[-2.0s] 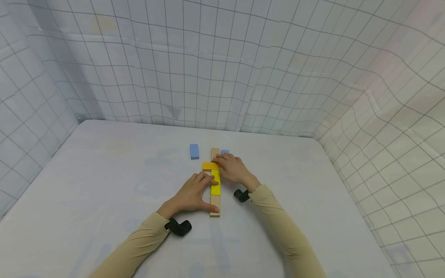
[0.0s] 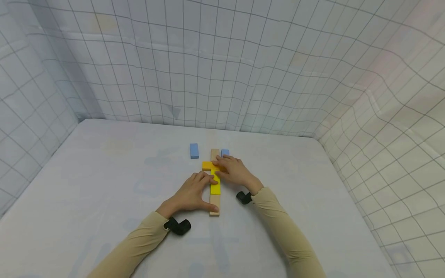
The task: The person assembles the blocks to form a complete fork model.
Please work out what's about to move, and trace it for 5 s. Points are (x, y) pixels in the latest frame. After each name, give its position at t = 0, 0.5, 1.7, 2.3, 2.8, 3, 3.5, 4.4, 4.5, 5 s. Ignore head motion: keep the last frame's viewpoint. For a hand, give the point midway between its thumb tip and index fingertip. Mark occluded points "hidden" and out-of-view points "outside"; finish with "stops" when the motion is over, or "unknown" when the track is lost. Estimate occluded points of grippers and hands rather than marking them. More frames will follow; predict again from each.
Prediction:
left hand: (211, 196) (211, 197) (210, 197) (197, 168) (193, 163) (194, 166) (198, 167) unknown

